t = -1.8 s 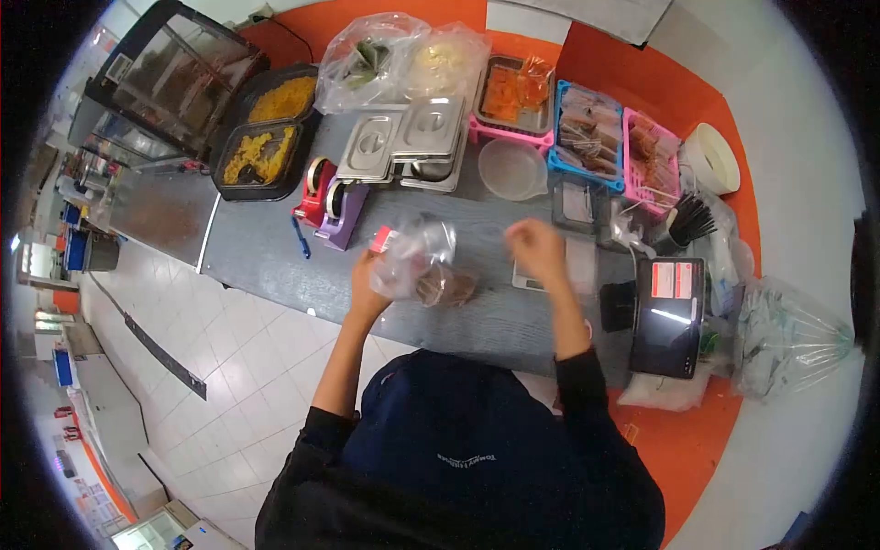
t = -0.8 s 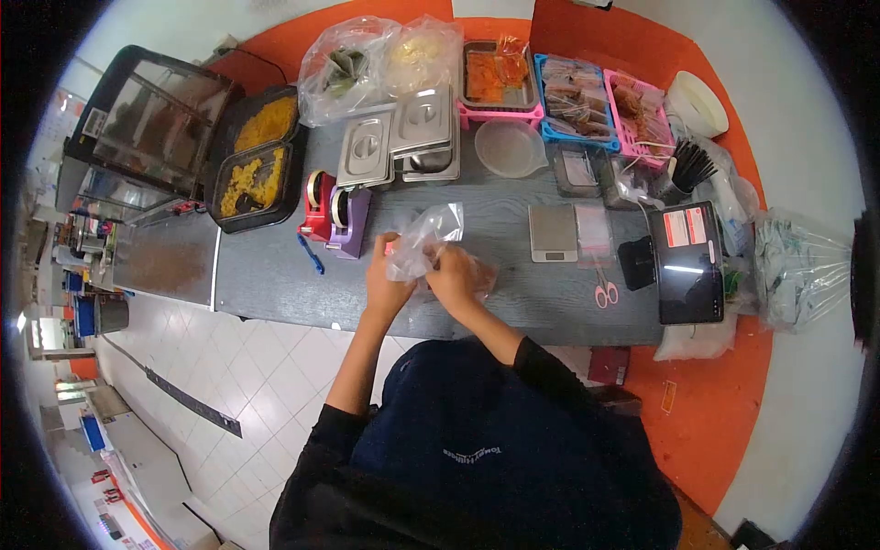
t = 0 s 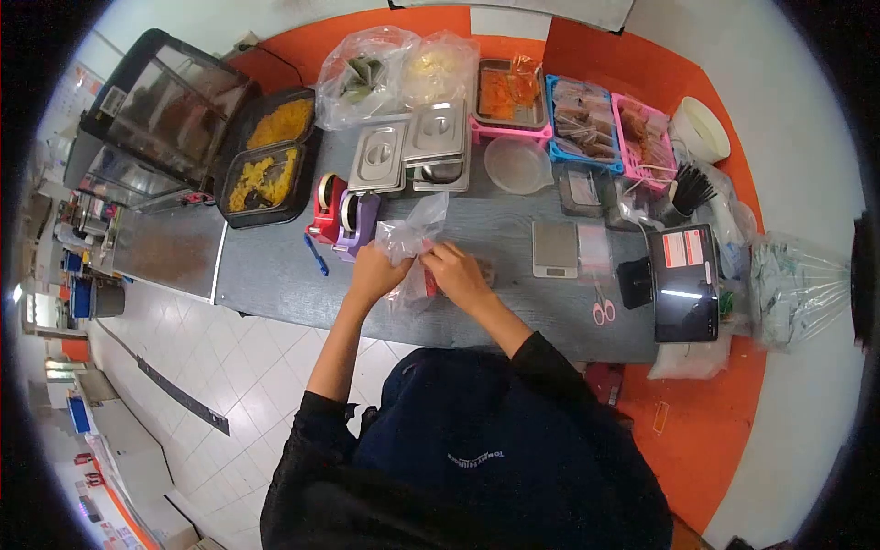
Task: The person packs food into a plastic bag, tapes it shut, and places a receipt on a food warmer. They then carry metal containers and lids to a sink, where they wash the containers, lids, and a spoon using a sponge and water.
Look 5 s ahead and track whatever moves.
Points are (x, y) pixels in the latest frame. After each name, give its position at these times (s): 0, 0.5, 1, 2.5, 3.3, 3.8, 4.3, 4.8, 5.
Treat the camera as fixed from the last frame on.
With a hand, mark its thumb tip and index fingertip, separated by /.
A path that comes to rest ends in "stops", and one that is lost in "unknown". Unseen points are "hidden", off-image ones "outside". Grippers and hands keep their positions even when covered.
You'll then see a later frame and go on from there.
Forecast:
clear plastic bag with red and white food pack: (413, 253) (399, 247) (396, 244) (406, 248) (351, 434) (326, 480) (310, 489) (316, 499) (318, 488)
bagged cup with brown contents: (483, 271) (483, 271) (483, 271) hidden (384, 405) (324, 443) (300, 458) (301, 470) (302, 457)
purple tape dispenser: (356, 223) (356, 223) (356, 223) (356, 223) (349, 223) (346, 233) (330, 251) (316, 262) (330, 264)
left hand: (410, 257)/(406, 242) (411, 252)/(412, 249) (405, 269)/(393, 263) (421, 271)/(413, 261) (358, 442)/(363, 440) (321, 483)/(325, 488) (307, 489)/(310, 492) (311, 501)/(315, 503) (311, 491)/(316, 491)
right hand: (434, 266)/(426, 258) (409, 275)/(403, 273) (421, 270)/(425, 267) (434, 274)/(436, 268) (337, 243)/(338, 248) (331, 257)/(331, 256) (346, 261)/(349, 262) (341, 264)/(352, 255) (349, 275)/(364, 267)

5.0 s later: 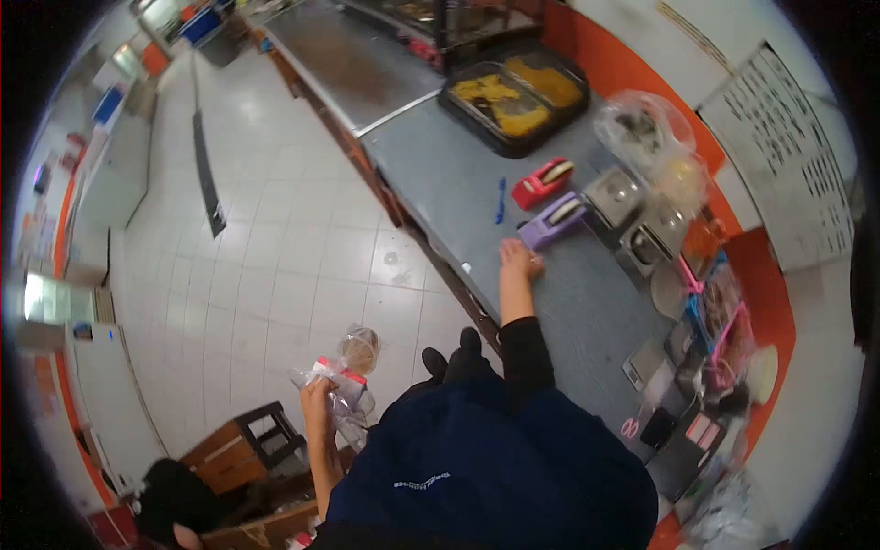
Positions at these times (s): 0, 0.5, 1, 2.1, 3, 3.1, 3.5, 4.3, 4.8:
clear plastic bag with red and white food pack: (340, 388) (559, 371) (713, 393) (674, 396) (406, 517) (388, 541) outside outside outside
bagged cup with brown contents: (359, 349) (545, 339) (661, 364) (625, 366) (348, 433) (332, 468) (338, 541) outside outside
left hand: (328, 384)/(334, 389) (554, 357)/(548, 370) (729, 364)/(723, 370) (699, 382)/(687, 383) (409, 519)/(417, 513) (389, 542)/(394, 534) outside outside outside
right hand: (521, 244)/(532, 249) (684, 382)/(712, 372) (747, 438)/(767, 416) (749, 427)/(763, 405) (434, 404)/(405, 380) (376, 426)/(339, 410) (258, 464)/(227, 462) outside outside

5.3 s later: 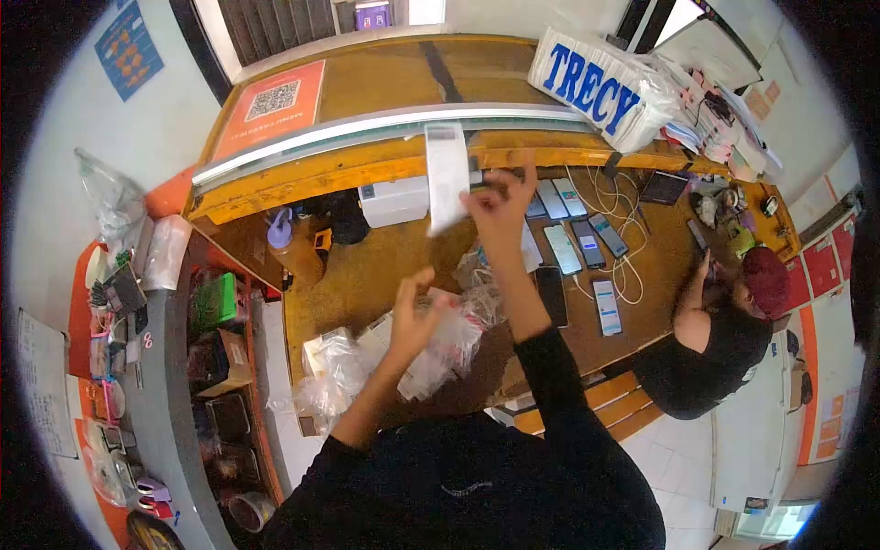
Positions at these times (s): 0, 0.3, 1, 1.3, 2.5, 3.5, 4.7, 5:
clear plastic bag with red and white food pack: (445, 334) (445, 334) (445, 334) (445, 334) (447, 329) (434, 328) (347, 278) (330, 296)
bagged cup with brown contents: (481, 305) (481, 305) (481, 305) (481, 305) (481, 305) (481, 305) (364, 236) (352, 241)
white paper receipt: (447, 176) (488, 280) (438, 290) (477, 302) (448, 328) (439, 329) (344, 270) (330, 293)
left hand: (448, 298)/(435, 276) (486, 277)/(487, 262) (429, 258)/(429, 248) (441, 263)/(443, 256) (415, 297)/(420, 293) (452, 356)/(443, 330) (337, 345)/(300, 330) (351, 320)/(341, 312)
right hand: (463, 202)/(527, 157) (530, 306)/(572, 264) (454, 299)/(475, 254) (501, 314)/(509, 264) (476, 355)/(494, 333) (459, 363)/(464, 360) (348, 260)/(346, 245) (330, 284)/(321, 270)

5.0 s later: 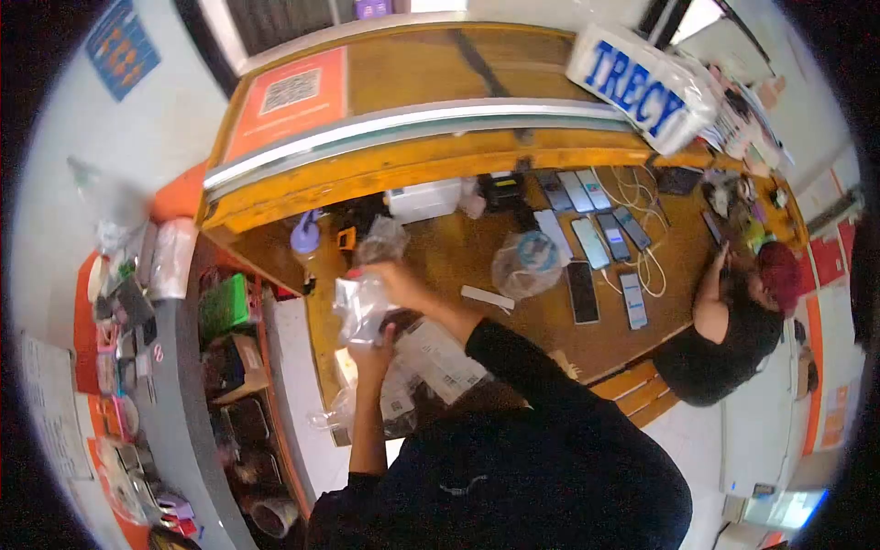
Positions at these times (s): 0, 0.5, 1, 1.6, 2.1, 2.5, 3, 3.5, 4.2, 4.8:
bagged cup with brown contents: (381, 242) (393, 265) stops
white paper receipt: (360, 298) (411, 304) hidden hidden hidden hidden hidden hidden hidden hidden
left hand: (389, 328)/(376, 320) (359, 338)/(349, 326) (553, 257)/(536, 245) (631, 265)/(625, 258) (638, 248)/(632, 238) (642, 246)/(628, 232) (640, 247)/(633, 226) (638, 255)/(625, 231) (581, 211)/(565, 187) (528, 184)/(504, 166)
right hand: (365, 291)/(354, 277) (454, 345)/(443, 321) (669, 301)/(668, 301) (688, 262)/(689, 260) (687, 262)/(689, 260) (686, 262)/(687, 260) (692, 267)/(689, 267) (682, 265)/(683, 264) (683, 263)/(683, 265) (677, 268)/(681, 265)

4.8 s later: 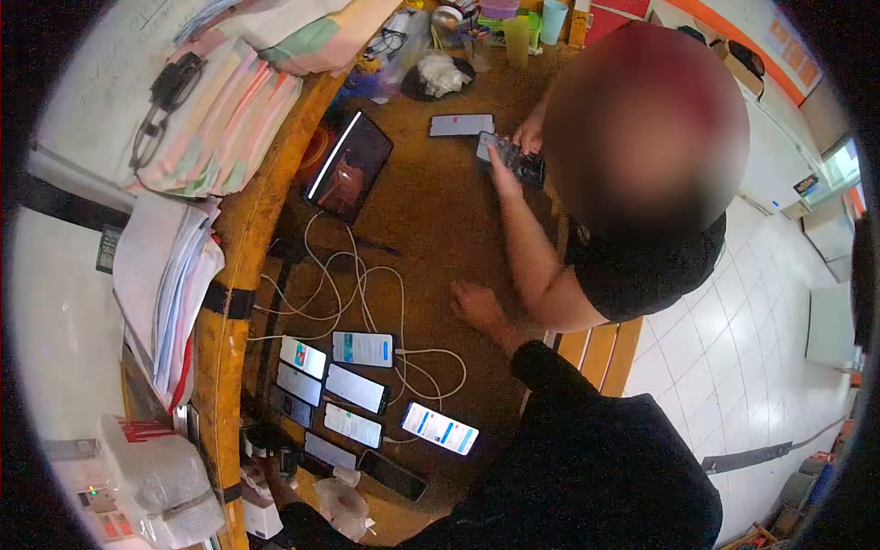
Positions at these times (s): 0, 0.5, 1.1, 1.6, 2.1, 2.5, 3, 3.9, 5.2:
long white receipt with QR code: hidden hidden hidden (267, 456) (278, 465) (275, 467) (384, 480) (380, 520) (259, 509)
left hand: (274, 448)/(255, 457) (265, 444)/(247, 451) (262, 452)/(246, 456) (268, 468)/(253, 469) (287, 475)/(274, 474) (284, 469)/(281, 471) (392, 491)/(378, 480) (362, 525)/(348, 514) (316, 535)/(315, 530)
right hand: (456, 304)/(458, 287) (453, 302)/(454, 287) (452, 303)/(453, 286) (452, 302)/(454, 285) (453, 303)/(457, 287) (452, 301)/(452, 283) (359, 387)/(350, 381) (352, 532)/(330, 527) (181, 487)/(173, 487)

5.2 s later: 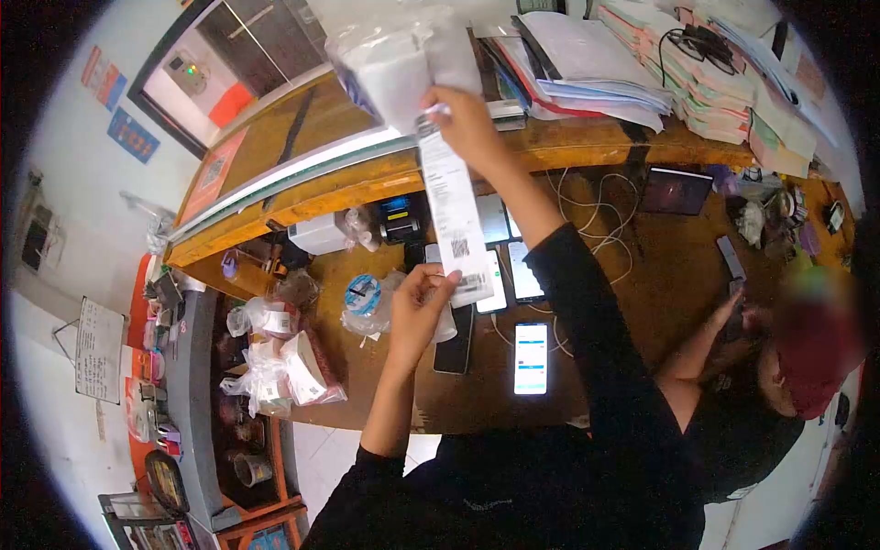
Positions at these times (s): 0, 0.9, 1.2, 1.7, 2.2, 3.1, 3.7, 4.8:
long white receipt with QR code: (452, 209) (456, 255) (446, 254) (433, 216) (420, 177) stops
white receipt with QR code: (443, 324) (460, 353) (449, 351) (457, 379) (543, 317) (553, 324) (505, 341) (371, 267)
short white receipt slip: hidden hidden hidden hidden hidden hidden (551, 396) (477, 375)
left hand: (455, 279)/(452, 277) (461, 318)/(462, 319) (441, 312)/(443, 310) (443, 350)/(439, 336) (528, 331)/(512, 324) (553, 348)/(535, 308) (540, 351)/(543, 341) (335, 216)/(314, 200)
right hand: (428, 115)/(426, 104) (407, 159)/(428, 143) (404, 168)/(427, 148) (391, 172)/(416, 147) (541, 337)/(533, 322) (587, 367)/(586, 363) (553, 359)/(550, 359) (458, 342)/(457, 326)

